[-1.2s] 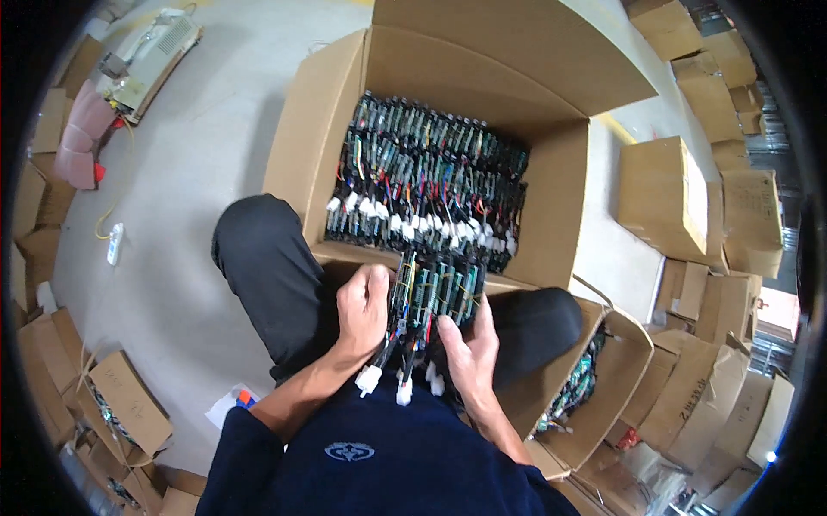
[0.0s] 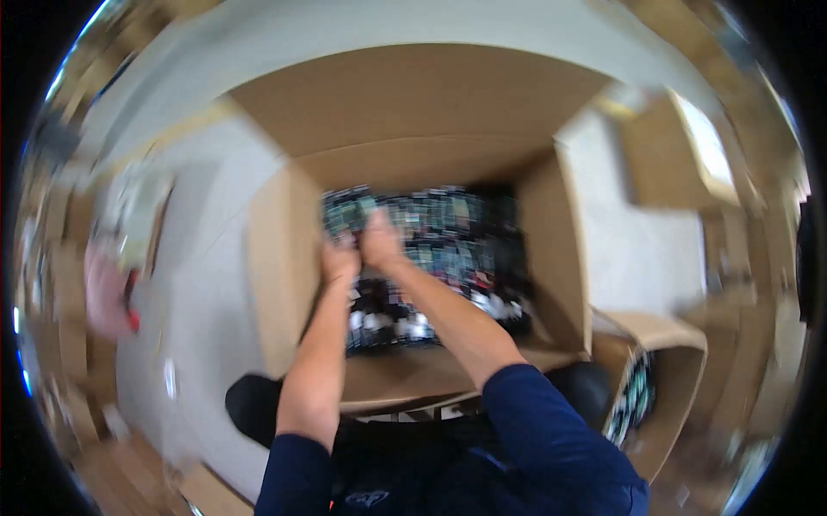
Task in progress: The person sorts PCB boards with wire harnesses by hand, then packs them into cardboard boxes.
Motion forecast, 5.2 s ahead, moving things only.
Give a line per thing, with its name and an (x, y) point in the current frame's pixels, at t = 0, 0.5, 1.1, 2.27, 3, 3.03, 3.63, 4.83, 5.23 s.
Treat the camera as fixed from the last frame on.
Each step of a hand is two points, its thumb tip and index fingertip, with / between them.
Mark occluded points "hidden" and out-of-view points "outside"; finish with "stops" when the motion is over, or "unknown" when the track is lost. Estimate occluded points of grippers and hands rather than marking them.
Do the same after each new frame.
bundle of green circuit boards with wire harnesses: (349, 214) (333, 227) stops
bundle of green circuit boards with wire harnesses: hidden hidden (592, 442) (586, 437) (664, 404) (657, 399) (420, 392) (417, 403) (437, 415)
left hand: (346, 234)/(325, 229) (447, 323)/(446, 305) (462, 375)/(459, 350) (467, 390)/(464, 367) (551, 441)/(561, 402) (552, 442)/(562, 391) (357, 363)/(445, 356) (362, 369)/(429, 372) (397, 403)/(417, 364)
right hand: (365, 231)/(378, 208) (624, 343)/(628, 312) (573, 435)/(579, 449) (570, 445)/(565, 449) (701, 412)/(704, 411) (697, 409)/(701, 406) (490, 479)/(492, 461) (445, 424)/(455, 403) (426, 453)/(459, 397)

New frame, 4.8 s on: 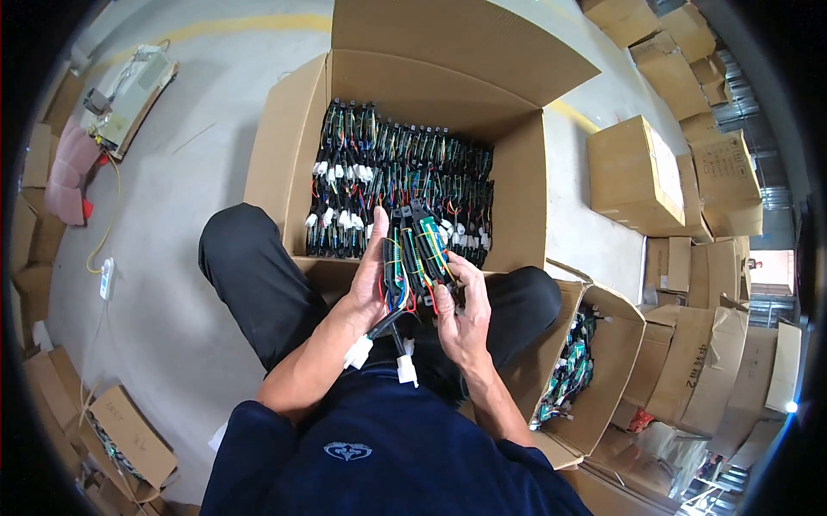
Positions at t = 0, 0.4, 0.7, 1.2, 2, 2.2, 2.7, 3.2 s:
bundle of green circuit boards with wire harnesses: (415, 258) (436, 266) (441, 276) (453, 266) (432, 269) (442, 275) (444, 285) (470, 263)
small bunch of green circuit boards with wire harnesses: hidden hidden hidden hidden (557, 379) (513, 377) (544, 385) (525, 261)
left hand: (374, 210)/(433, 230) (413, 227)/(427, 216) (412, 260)/(447, 230) (455, 233)/(475, 234) (431, 237)/(454, 242) (439, 241)/(463, 248) (423, 240)/(471, 253) (441, 222)/(492, 234)
right hand: (437, 288)/(451, 265) (418, 306)/(455, 261) (408, 327)/(489, 270) (568, 400)/(572, 399) (550, 381)/(549, 383) (513, 376)/(515, 383) (539, 387)/(535, 386) (517, 275)/(543, 255)

